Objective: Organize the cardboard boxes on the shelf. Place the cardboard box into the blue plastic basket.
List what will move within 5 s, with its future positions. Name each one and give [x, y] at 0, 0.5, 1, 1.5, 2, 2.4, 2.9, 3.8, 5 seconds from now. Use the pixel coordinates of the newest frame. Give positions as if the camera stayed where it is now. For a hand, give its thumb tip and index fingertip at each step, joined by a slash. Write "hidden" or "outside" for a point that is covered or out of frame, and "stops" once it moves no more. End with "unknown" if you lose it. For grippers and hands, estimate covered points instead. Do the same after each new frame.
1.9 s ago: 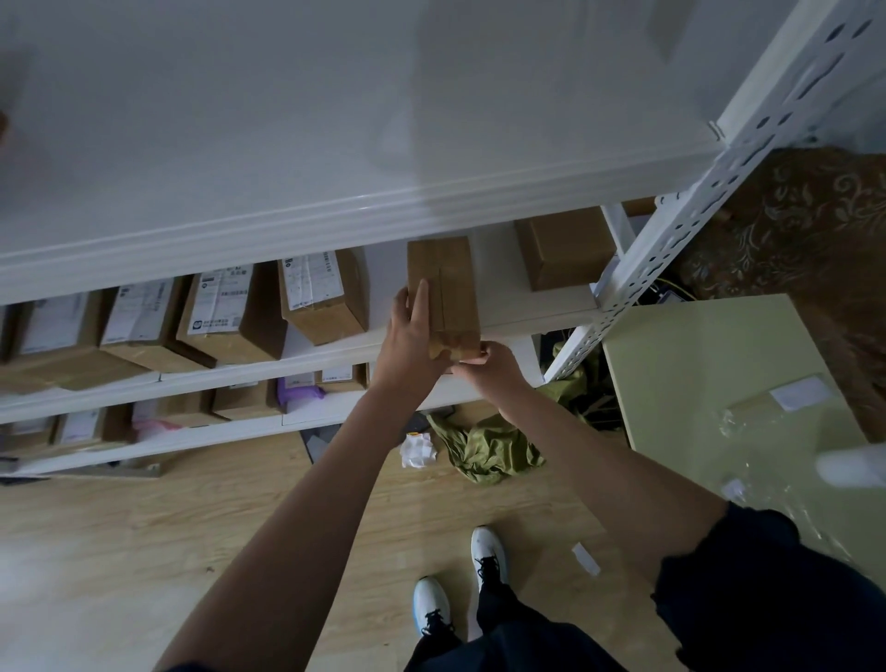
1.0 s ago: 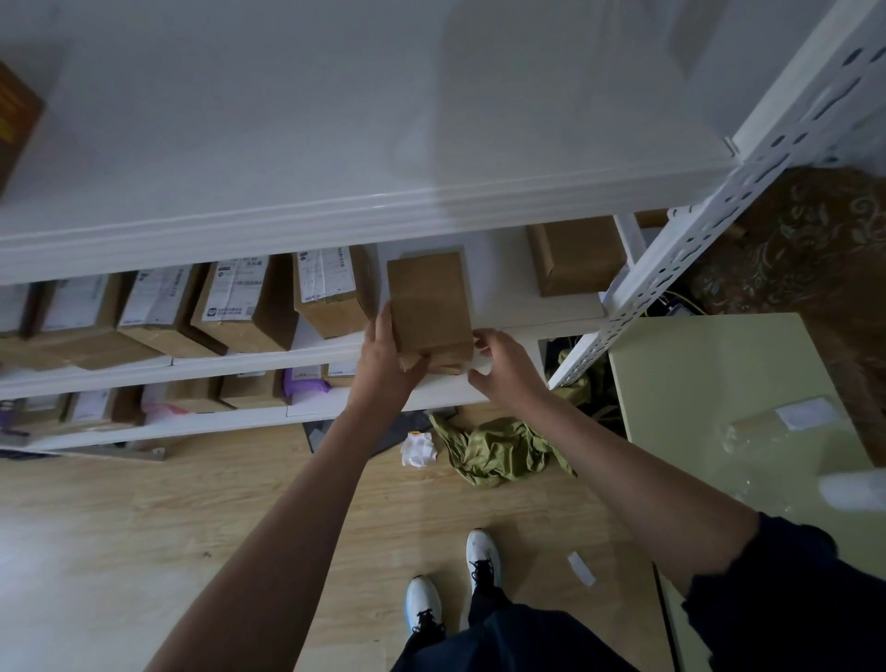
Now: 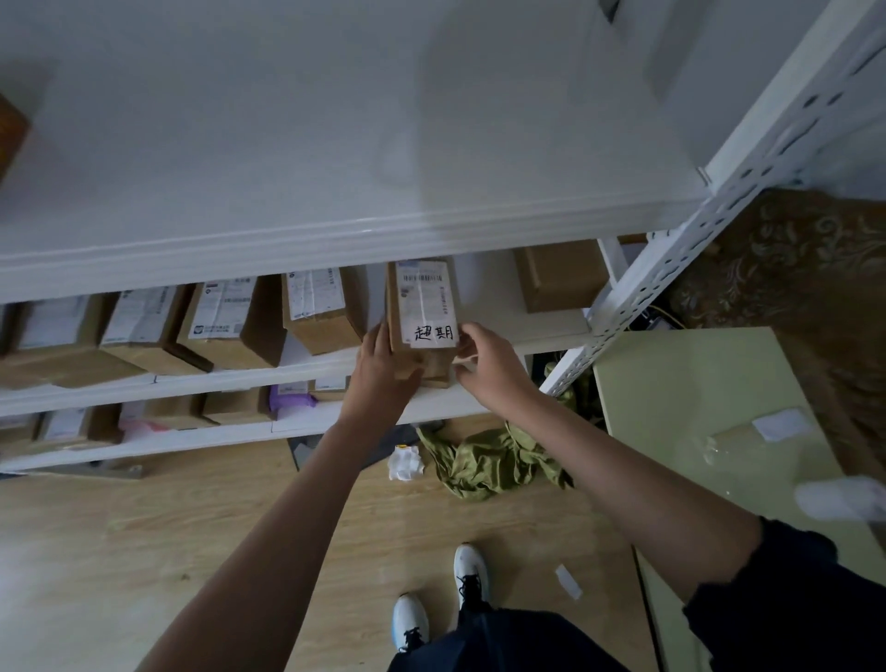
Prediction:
small cardboard box with black handwriting on its label: [424, 313] [417, 316] [432, 367] [223, 468] outside outside outside outside outside
left hand: [421, 371]/[391, 321] [416, 380]/[392, 315] [419, 433]/[401, 368] [185, 591]/[127, 507] outside outside outside outside outside
right hand: [454, 372]/[451, 339] [416, 377]/[426, 315] [433, 438]/[449, 356] [204, 575]/[193, 473] outside outside outside outside outside

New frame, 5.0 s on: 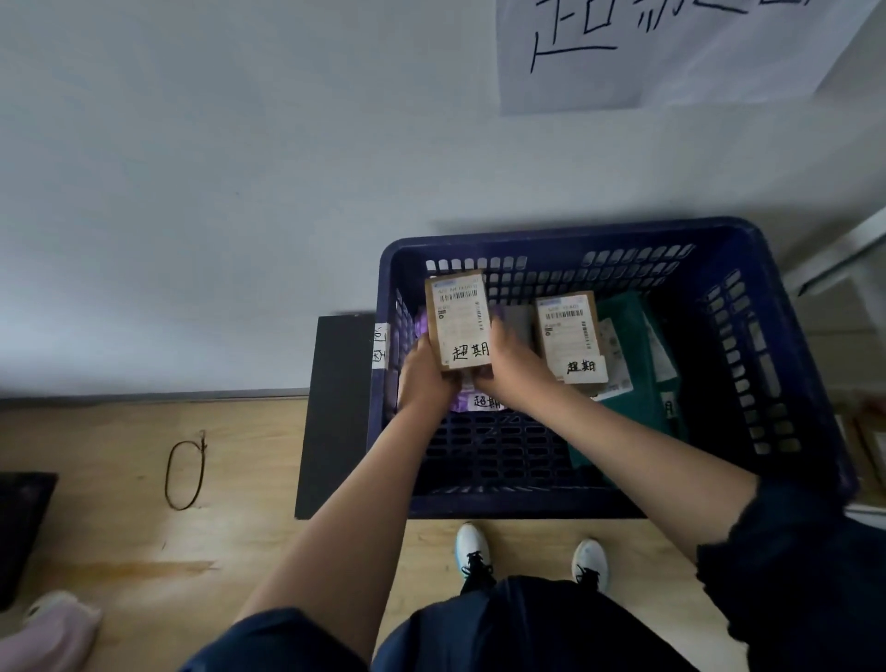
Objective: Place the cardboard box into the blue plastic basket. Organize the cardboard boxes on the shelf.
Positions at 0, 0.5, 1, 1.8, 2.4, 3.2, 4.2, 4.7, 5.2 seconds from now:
left hand: [449, 374]/[445, 353] [457, 378]/[436, 341] [495, 427]/[460, 364] [679, 534]/[664, 455] outside outside outside outside outside
right hand: [472, 382]/[485, 315] [497, 393]/[492, 317] [581, 400]/[593, 328] [818, 562]/[840, 499] outside outside outside outside outside

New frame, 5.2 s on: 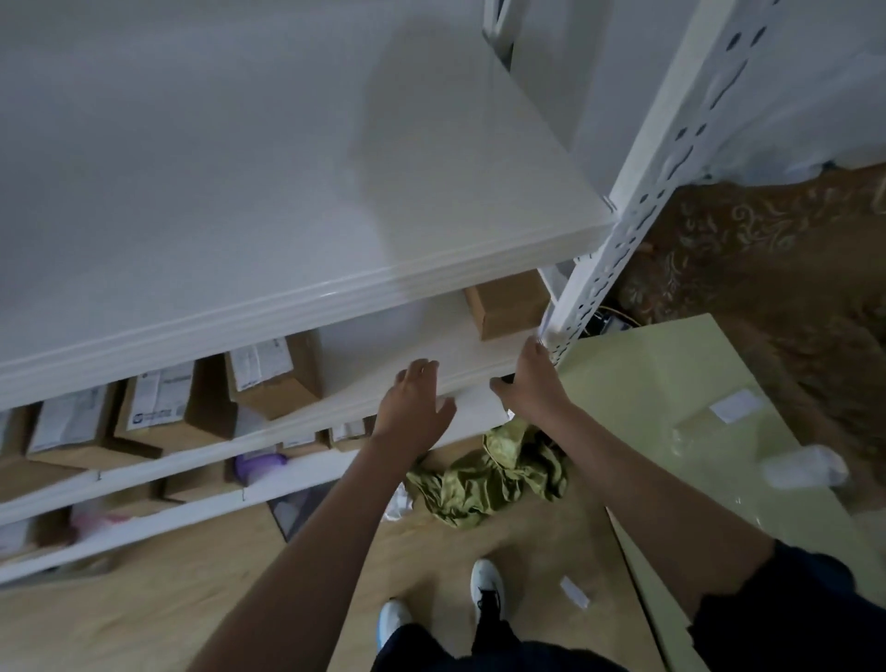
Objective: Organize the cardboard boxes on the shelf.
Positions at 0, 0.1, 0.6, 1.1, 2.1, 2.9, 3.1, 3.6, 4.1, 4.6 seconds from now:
cardboard box with blue-bordered sticker: [507, 303] [507, 303] [507, 303] [473, 310] [431, 333] [364, 356] [371, 356] [349, 362] [378, 360] [383, 350]
left hand: [448, 397]/[433, 360] [459, 384]/[441, 353] [469, 353]/[446, 318] [458, 340]/[440, 320] [402, 380]/[383, 325] [361, 411]/[338, 367] [369, 406]/[333, 344] [360, 418]/[312, 365] [380, 424]/[362, 392] [382, 411]/[347, 362]
right hand: [490, 379]/[535, 335] [493, 367]/[541, 325] [495, 351]/[552, 308] [490, 340]/[504, 315] [461, 387]/[465, 358] [384, 401]/[379, 349] [405, 393]/[415, 343] [395, 418]/[392, 372] [411, 421]/[402, 378] [427, 392]/[423, 340]

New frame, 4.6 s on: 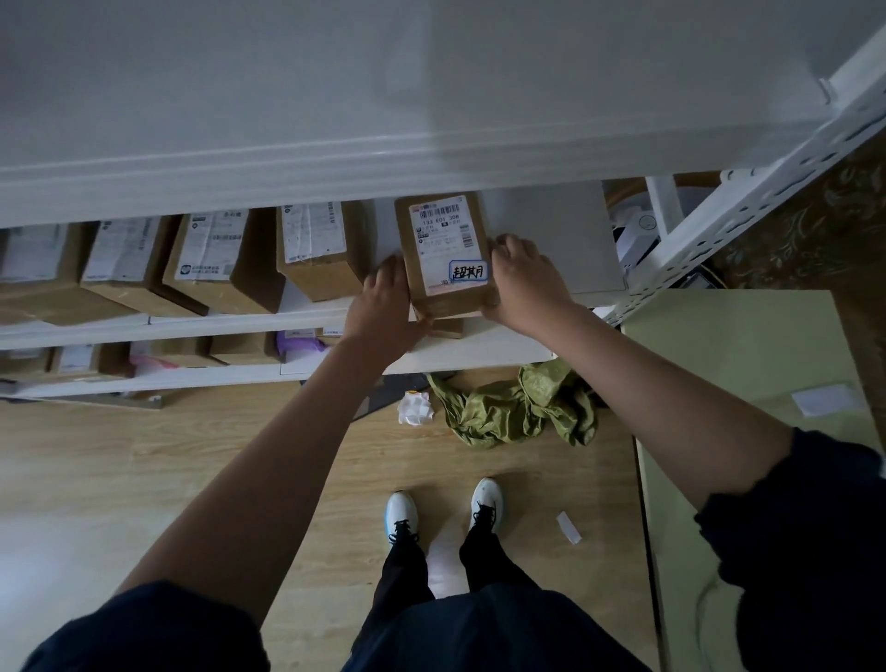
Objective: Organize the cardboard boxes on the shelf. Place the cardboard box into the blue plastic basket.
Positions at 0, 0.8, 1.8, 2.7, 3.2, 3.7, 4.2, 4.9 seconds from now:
cardboard box with blue-bordered sticker: [446, 252] [430, 295] outside outside outside outside outside outside
left hand: [432, 319]/[403, 258] [416, 376]/[379, 306] outside outside outside outside outside outside
right hand: [484, 309]/[493, 250] [473, 378]/[492, 291] outside outside outside outside outside outside

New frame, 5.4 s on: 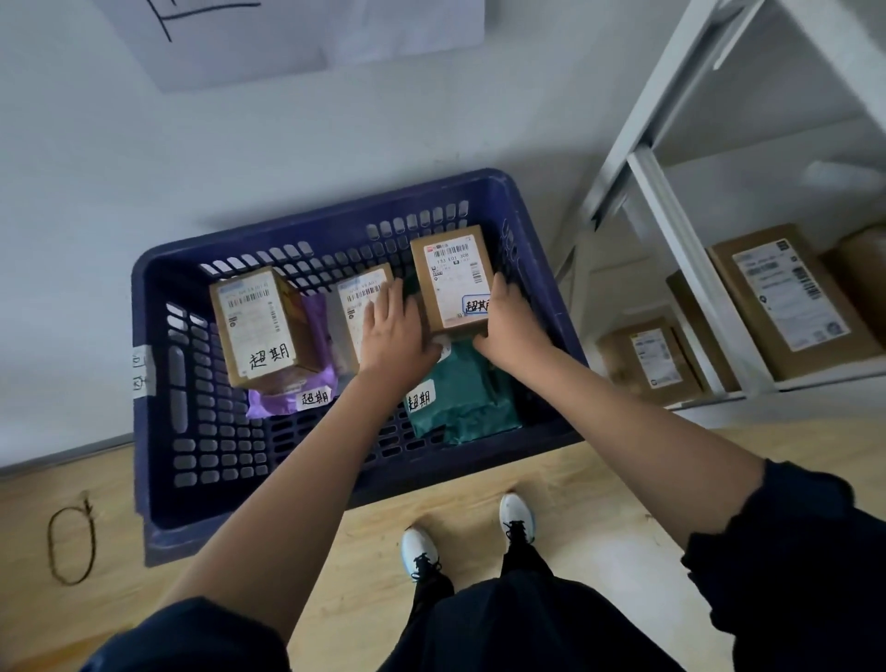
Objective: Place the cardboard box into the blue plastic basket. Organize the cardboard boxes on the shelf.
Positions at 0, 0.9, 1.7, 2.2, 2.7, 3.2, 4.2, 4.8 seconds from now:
cardboard box with blue-bordered sticker: [454, 280] [468, 291] [468, 291] [468, 291] hidden hidden hidden hidden
cardboard box with yellow-marked label: [649, 362] [649, 362] [649, 362] [649, 362] [649, 362] [649, 362] [648, 360] [684, 387]
left hand: [440, 338]/[410, 297] [445, 475]/[414, 410] outside/[774, 581] outside/[871, 503] [803, 477]/[761, 438] [659, 421]/[633, 395] [648, 401]/[616, 365] [691, 429]/[663, 406]
right hand: [477, 339]/[497, 274] [502, 464]/[502, 414] outside outside [859, 454]/[842, 428] [677, 427]/[670, 408] [671, 390]/[677, 374] [698, 419]/[716, 392]

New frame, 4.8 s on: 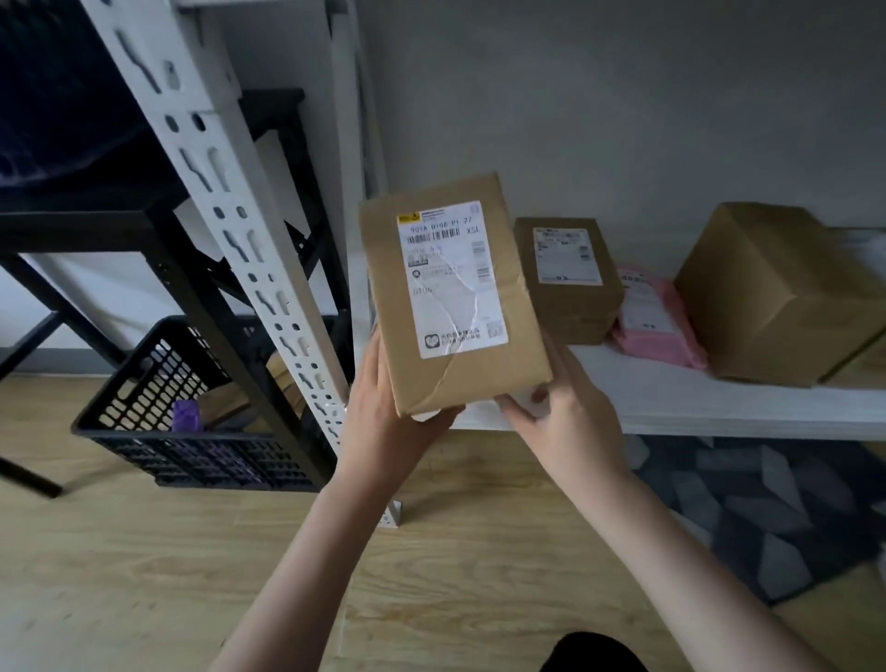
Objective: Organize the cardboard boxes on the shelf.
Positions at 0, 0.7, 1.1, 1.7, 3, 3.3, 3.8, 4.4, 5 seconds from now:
cardboard box with yellow-marked label: [451, 292] [449, 334] [433, 317] stops
cardboard box with red-marked label: [569, 277] [569, 277] [569, 277] [569, 277] [592, 307] [603, 313] [644, 272] [630, 284] [563, 317]
left hand: [464, 400]/[416, 334] [441, 436]/[416, 363] [432, 403]/[403, 358] [590, 402]/[536, 321] [564, 382]/[537, 332] [579, 390]/[545, 329] [596, 377]/[550, 304] [590, 383]/[547, 314] [538, 386]/[504, 342]
right hand: [496, 396]/[528, 333] [485, 413]/[506, 358] [467, 374]/[490, 358] [615, 376]/[633, 325] [596, 371]/[618, 322] [603, 381]/[626, 321] [635, 369]/[670, 304] [622, 377]/[662, 307] [573, 377]/[582, 319]

